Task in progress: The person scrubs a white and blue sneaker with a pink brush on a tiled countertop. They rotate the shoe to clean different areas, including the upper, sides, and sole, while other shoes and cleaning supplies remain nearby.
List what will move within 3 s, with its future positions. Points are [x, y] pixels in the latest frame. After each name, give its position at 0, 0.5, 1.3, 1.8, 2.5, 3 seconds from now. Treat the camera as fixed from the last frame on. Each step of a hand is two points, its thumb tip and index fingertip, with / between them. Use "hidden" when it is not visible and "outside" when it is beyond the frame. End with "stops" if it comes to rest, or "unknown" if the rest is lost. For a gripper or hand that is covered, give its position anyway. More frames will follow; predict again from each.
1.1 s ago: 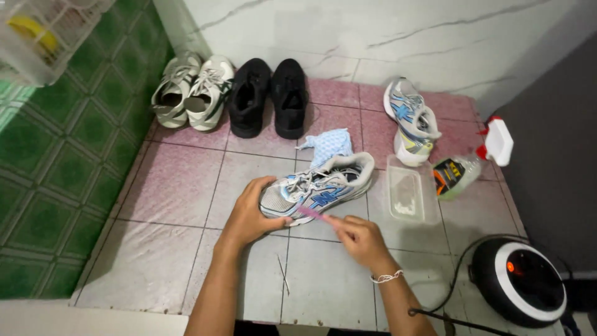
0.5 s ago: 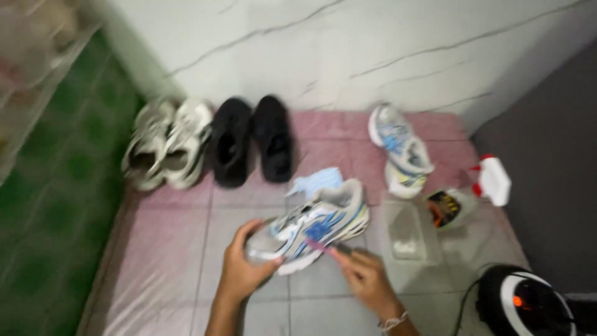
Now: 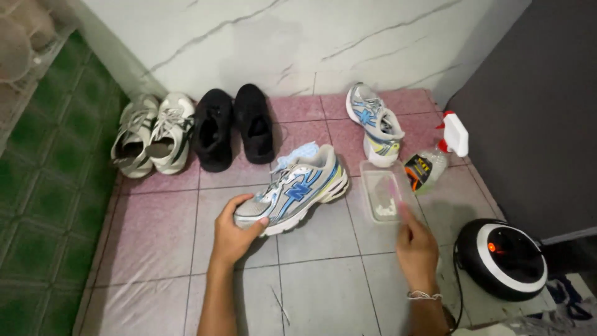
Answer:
pink brush: [398, 201] [298, 204] [298, 211] [315, 203] [312, 196] [303, 205]
left hand: [265, 220]/[253, 199] [249, 208]/[242, 193] [241, 201]/[247, 194] [239, 202]/[246, 195] [231, 202]/[245, 196] [231, 201]/[242, 196]
right hand: [407, 230]/[402, 205] [317, 219]/[301, 209] [322, 223]/[306, 212] [339, 217]/[324, 200] [332, 213]/[318, 196] [323, 221]/[312, 204]

